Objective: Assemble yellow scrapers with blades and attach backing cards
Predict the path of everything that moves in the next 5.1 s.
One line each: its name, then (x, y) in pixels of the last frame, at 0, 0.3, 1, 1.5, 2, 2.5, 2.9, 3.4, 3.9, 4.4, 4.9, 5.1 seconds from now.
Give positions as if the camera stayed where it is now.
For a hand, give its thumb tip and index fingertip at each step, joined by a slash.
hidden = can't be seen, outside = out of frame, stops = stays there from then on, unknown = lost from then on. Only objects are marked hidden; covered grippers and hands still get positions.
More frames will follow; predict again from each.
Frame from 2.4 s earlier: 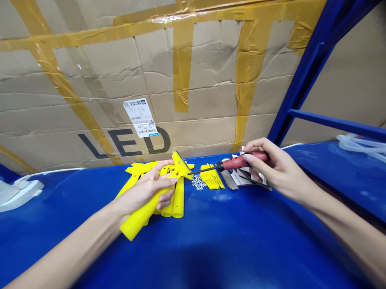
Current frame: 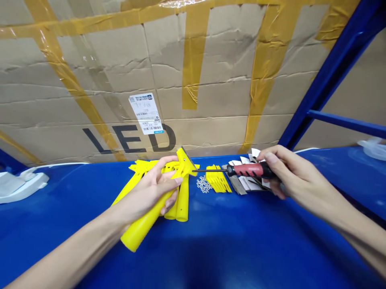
yellow scraper with blade: (159, 202) (157, 201) (159, 205) (163, 208) (163, 209) (164, 208) (166, 210) (166, 206) stops
left hand: (185, 175)/(181, 160) (184, 175)/(181, 160) (187, 180)/(183, 162) (190, 183)/(185, 166) (190, 182)/(186, 166) (191, 179)/(182, 163) (192, 182)/(184, 164) stops
right hand: (263, 157)/(259, 163) (259, 159)/(253, 168) (254, 167)/(257, 172) (254, 168)/(257, 167) (252, 171)/(256, 167) (253, 180)/(249, 163) (267, 161)/(268, 157) (263, 161)/(266, 159) (266, 157)/(263, 157) (265, 161)/(264, 158) (265, 159)/(263, 158) (267, 159)/(268, 161)

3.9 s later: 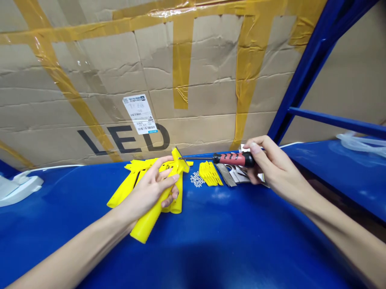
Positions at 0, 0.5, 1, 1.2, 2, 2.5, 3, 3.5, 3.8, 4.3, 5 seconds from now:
yellow scraper with blade: (160, 198) (160, 197) (160, 198) (160, 198) (163, 201) (160, 197) (164, 202) (160, 196) (162, 201) (161, 194) (158, 181)
red and black screwdriver: (227, 159) (227, 156) (226, 159) (227, 157) (228, 160) (227, 157) (231, 161) (227, 160) (233, 163) (231, 164) (250, 186)
left hand: (183, 173)/(178, 159) (184, 173)/(179, 160) (182, 172)/(178, 159) (183, 173)/(178, 160) (185, 176)/(180, 164) (185, 174)/(179, 163) (186, 175)/(181, 164) (184, 173)/(179, 162) (187, 176)/(183, 164) (185, 169)/(181, 156) (173, 156)/(180, 161)
right hand: (247, 148)/(246, 149) (246, 151)/(247, 149) (246, 149)/(246, 150) (247, 150)/(250, 151) (250, 145)/(250, 148) (246, 155)/(246, 144) (252, 143)/(255, 150) (239, 161)/(240, 156) (238, 170)/(240, 161) (235, 156)/(229, 162) (243, 190)/(238, 181)

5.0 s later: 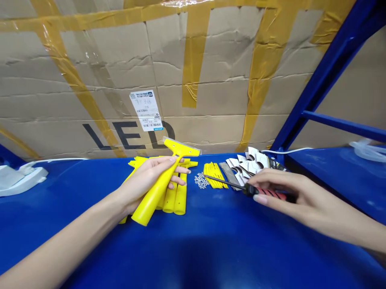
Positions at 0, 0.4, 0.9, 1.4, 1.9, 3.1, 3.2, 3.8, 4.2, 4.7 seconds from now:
yellow scraper with blade: (163, 181) (168, 184) (179, 195) (189, 188) (203, 191) (194, 159) (195, 160) (212, 177) (214, 175) (196, 170)
red and black screwdriver: (256, 191) (250, 208) (239, 206) stops
black and white backing card: (261, 161) (261, 161) (261, 161) (264, 164) (283, 154) (241, 171) (233, 176) (216, 174) (209, 151) (206, 141)
left hand: (180, 157)/(185, 161) (186, 159)/(190, 174) (202, 173)/(196, 189) (213, 169)/(206, 185) (219, 167)/(219, 177) (193, 156)/(189, 146) (195, 158)/(192, 144) (188, 150)/(183, 147) (172, 145)/(191, 148) (203, 195)/(204, 175)
right hand: (252, 197)/(246, 186) (253, 211)/(239, 203) (237, 209)/(228, 198) (259, 164)/(260, 155) (279, 163)/(272, 142) (225, 183)/(235, 157) (224, 186)/(227, 163) (214, 178)/(213, 162) (202, 152)/(206, 142) (203, 141)/(208, 135)

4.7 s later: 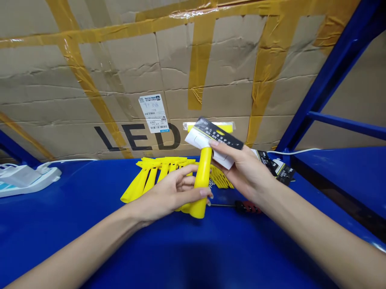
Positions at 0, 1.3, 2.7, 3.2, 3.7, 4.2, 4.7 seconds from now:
yellow scraper with blade: (204, 169) (158, 172) (89, 194) (85, 194) (84, 189) stops
black and white backing card: (213, 141) (184, 155) (119, 171) (113, 171) (113, 168) (109, 168) (109, 168)
yellow scraper handle: hidden (161, 190) (161, 190) (161, 190) (161, 190) (160, 184) (166, 167)
left hand: (212, 192)/(211, 174) (156, 181)/(163, 180) (93, 191)/(105, 174) (101, 185)/(109, 169) (102, 175)/(109, 167) (138, 173)/(139, 174) (144, 169)/(145, 169)
right hand: (211, 141)/(215, 135) (192, 157)/(189, 136) (110, 166)/(114, 162) (115, 163)/(113, 166) (127, 166)/(127, 170) (153, 172)/(165, 168) (160, 167)/(168, 164)

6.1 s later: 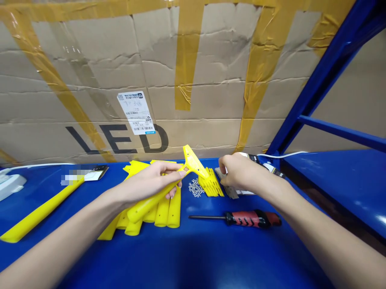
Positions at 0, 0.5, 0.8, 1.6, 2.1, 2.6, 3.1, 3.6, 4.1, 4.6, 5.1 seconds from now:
yellow scraper handle: (166, 187) (165, 193) (164, 193) (163, 192) (154, 186) (159, 186) (160, 187) (158, 183) (160, 185) (162, 188) (162, 190)
silver metal blade: hidden hidden hidden (225, 182) (217, 166) (209, 170) (197, 177) (192, 170) (195, 173) (198, 178) (200, 181)
small yellow clamp plate: hidden hidden hidden hidden hidden hidden hidden hidden (216, 183) (220, 175) (217, 162)
left hand: (192, 174)/(184, 187) (194, 178)/(181, 194) (194, 178)/(182, 194) (194, 177)/(182, 192) (186, 174)/(178, 184) (186, 182)/(187, 180) (188, 189)/(185, 191) (184, 183)/(178, 187) (185, 186)/(179, 188) (187, 190)/(184, 191) (190, 193)/(184, 194)
right hand: (231, 181)/(223, 179) (232, 183)/(225, 185) (230, 181)/(225, 183) (229, 179)/(223, 175) (215, 165)/(216, 162) (202, 171)/(206, 158) (189, 178)/(197, 169) (204, 162)/(205, 157) (223, 184)/(213, 174) (220, 174)/(216, 166) (206, 166)/(219, 159)

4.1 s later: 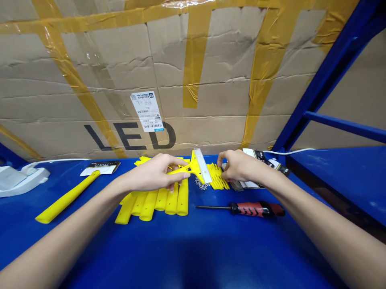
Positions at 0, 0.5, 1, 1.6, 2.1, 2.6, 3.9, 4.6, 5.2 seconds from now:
yellow scraper handle: (171, 176) (172, 179) (173, 180) (173, 179) (175, 176) (168, 173) (161, 173) (162, 175) (165, 176)
silver metal blade: (203, 165) (205, 170) (207, 173) (208, 177) (211, 170) (201, 166) (194, 170) (195, 171) (199, 174)
small yellow clamp plate: (223, 177) (226, 169) (224, 155) (209, 173) (205, 170) (196, 166) (190, 169) (191, 171) (194, 173)
small silver screw: hidden hidden hidden hidden hidden hidden hidden (209, 186) (200, 166)
left hand: (194, 176)/(188, 179) (196, 180)/(192, 182) (199, 183)/(193, 184) (196, 182)/(192, 182) (193, 180)/(197, 166) (185, 174)/(193, 168) (177, 175)/(187, 171) (178, 175)/(187, 172) (180, 178)/(190, 175)
right hand: (229, 178)/(219, 168) (226, 168)/(222, 161) (213, 159)/(226, 153) (202, 170)/(208, 149) (199, 170)/(205, 162) (207, 163)/(213, 160) (218, 186)/(211, 189) (217, 187)/(212, 194) (198, 165)/(199, 165)

